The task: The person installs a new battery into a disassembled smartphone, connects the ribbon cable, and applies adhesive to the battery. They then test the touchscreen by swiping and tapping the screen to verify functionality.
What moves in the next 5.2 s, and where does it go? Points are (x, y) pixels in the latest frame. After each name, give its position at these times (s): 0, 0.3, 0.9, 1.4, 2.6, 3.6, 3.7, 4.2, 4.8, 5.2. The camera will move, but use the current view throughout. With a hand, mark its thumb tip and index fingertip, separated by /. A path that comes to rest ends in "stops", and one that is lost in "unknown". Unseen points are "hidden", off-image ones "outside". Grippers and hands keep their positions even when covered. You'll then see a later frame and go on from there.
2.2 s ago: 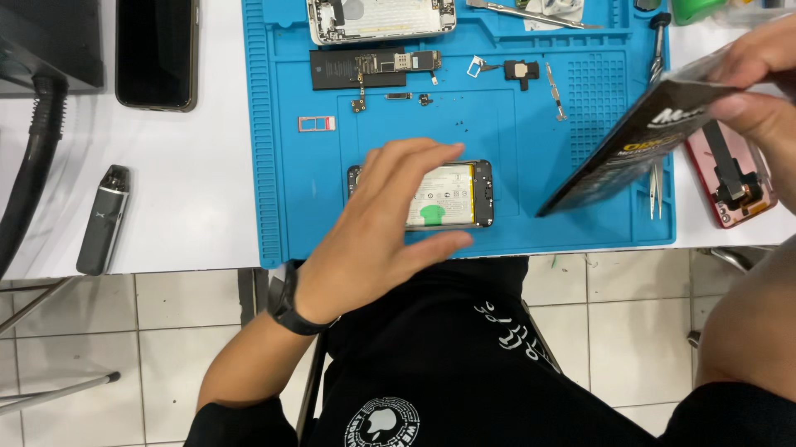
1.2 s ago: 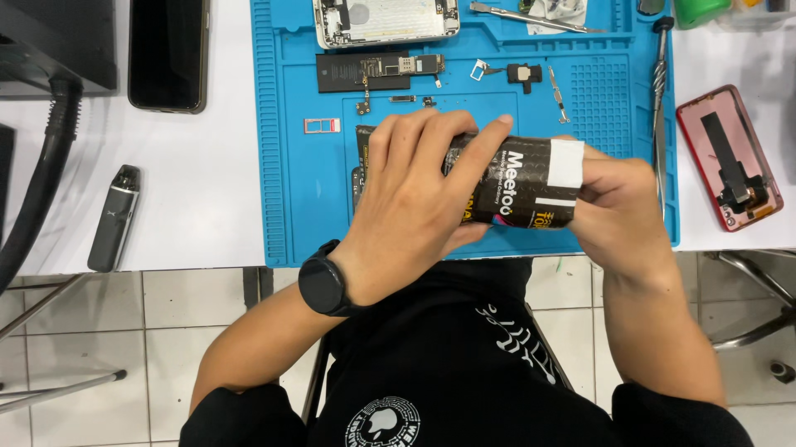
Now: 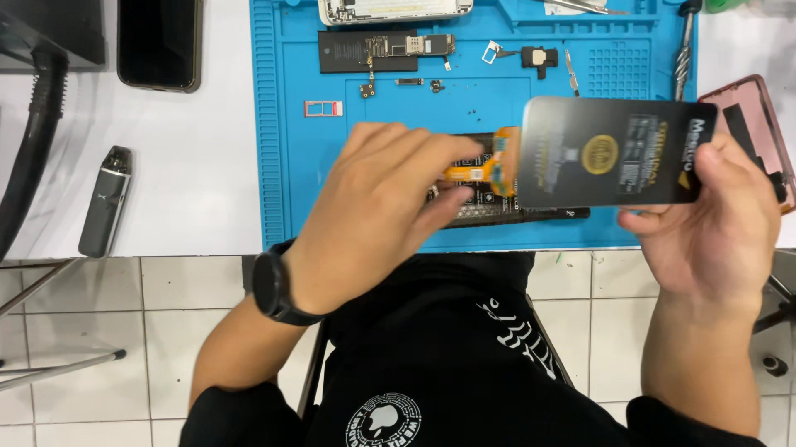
black Meetoo packaging sleeve: (510, 205) (510, 205) (498, 212) (515, 216) (564, 190) stops
replacement screen with orange ribbon cable: (612, 153) (519, 170) (506, 175) (521, 184) (564, 177) (564, 181) stops
left hand: (465, 191)/(473, 154) (396, 188)/(393, 181) (340, 180)/(354, 177) (360, 185)/(369, 179) (377, 190)/(393, 180) (384, 236)/(386, 215) (379, 235)/(378, 214) (371, 224)/(366, 198) stops
right hand: (701, 155)/(669, 144) (586, 171)/(596, 197) (500, 230)/(483, 155) (524, 240)/(500, 150) (459, 215)/(464, 184) (402, 204)/(387, 201) (399, 207)/(386, 202) (403, 201)/(389, 205) (400, 207)/(393, 209) (409, 204)/(387, 202)

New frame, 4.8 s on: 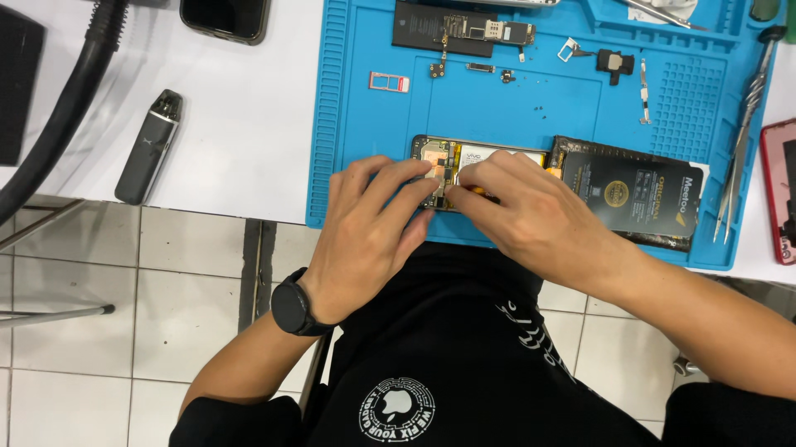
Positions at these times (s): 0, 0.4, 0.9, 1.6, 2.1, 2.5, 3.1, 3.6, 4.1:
right hand: (463, 195)/(456, 196) (473, 193)/(454, 188) (461, 190)/(454, 192) (444, 195)/(449, 168) (477, 182)/(475, 162) (491, 241)/(481, 231) (488, 243)/(476, 223) stops

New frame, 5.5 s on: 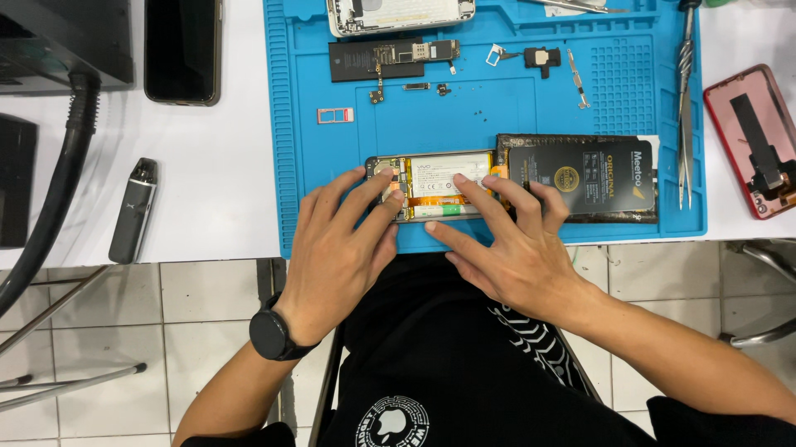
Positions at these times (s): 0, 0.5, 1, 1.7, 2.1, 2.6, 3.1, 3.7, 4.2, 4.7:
left hand: (395, 225)/(398, 194) (395, 224)/(400, 195) (398, 220)/(398, 192) (430, 221)/(416, 146) (433, 222)/(415, 144) (431, 224)/(412, 149) (426, 217)/(402, 179) (416, 164)/(410, 174) (485, 122)/(470, 116) (450, 101)/(471, 127)
right hand: (448, 247)/(431, 229) (452, 245)/(432, 230) (464, 253)/(463, 249) (581, 239)/(592, 131) (586, 228)/(590, 123) (584, 216)/(589, 132) (583, 220)/(588, 128) (583, 161)/(604, 128) (646, 136)/(645, 131) (648, 138)/(643, 132)

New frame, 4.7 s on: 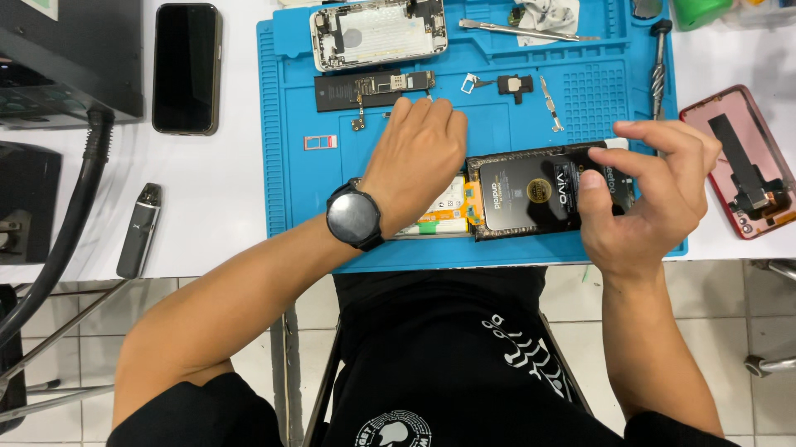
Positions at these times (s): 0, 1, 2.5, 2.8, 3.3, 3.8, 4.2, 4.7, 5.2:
opened smartphone with white battery: (438, 209) (438, 209) (418, 206) stops
left hand: (424, 128)/(442, 152) (416, 128)/(419, 149) (401, 236)/(381, 189) (401, 237)/(375, 185) (400, 233)/(372, 190) (402, 232)/(379, 194) (402, 231)/(379, 191) (400, 231)/(361, 170) (401, 231)/(360, 170)
right hand: (597, 164)/(595, 158) (587, 158)/(588, 153) (544, 189)/(562, 142) (527, 246)/(530, 147) (521, 242)/(539, 174) (500, 215)/(494, 192) (510, 198)/(490, 183) (521, 198)/(493, 182) (512, 198)/(490, 184)

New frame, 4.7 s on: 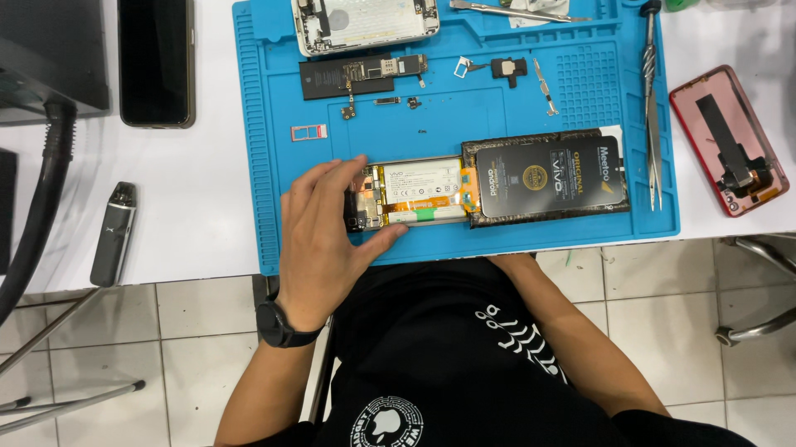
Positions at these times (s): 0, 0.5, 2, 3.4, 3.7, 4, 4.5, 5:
metal tweezers: (653, 154) (653, 154) (653, 154) (653, 154) (653, 154) (653, 153) (667, 69) (650, 46)
left hand: (401, 225)/(359, 162) (402, 224)/(358, 162) (409, 216)/(404, 170) stops
right hand: (513, 187)/(484, 172) (505, 187)/(481, 173) (588, 291)/(576, 302) unknown

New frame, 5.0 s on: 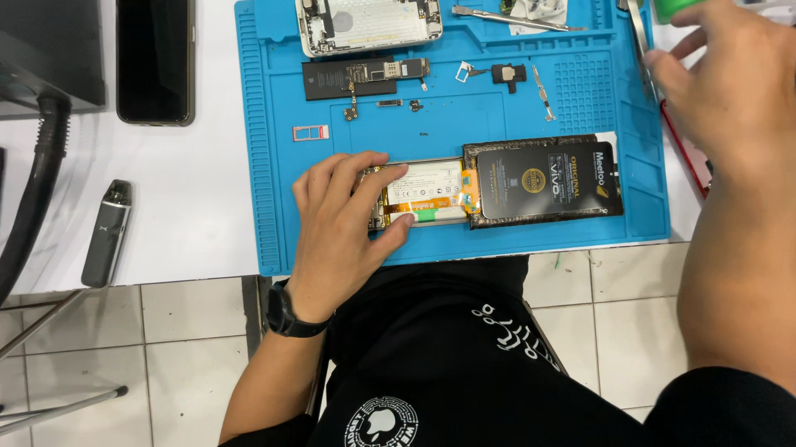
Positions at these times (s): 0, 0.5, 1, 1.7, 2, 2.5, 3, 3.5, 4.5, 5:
left hand: (409, 215)/(401, 169) (411, 216)/(403, 170) (410, 216)/(400, 170) (421, 227)/(391, 157) (421, 227)/(391, 158) (418, 227)/(391, 159) (420, 226)/(391, 158) (420, 226)/(392, 158) (412, 217)/(388, 158) (375, 200)/(378, 155)
right hand: (652, 49)/(673, 24) (665, 136)/(650, 141) (637, 142)/(625, 141) stops

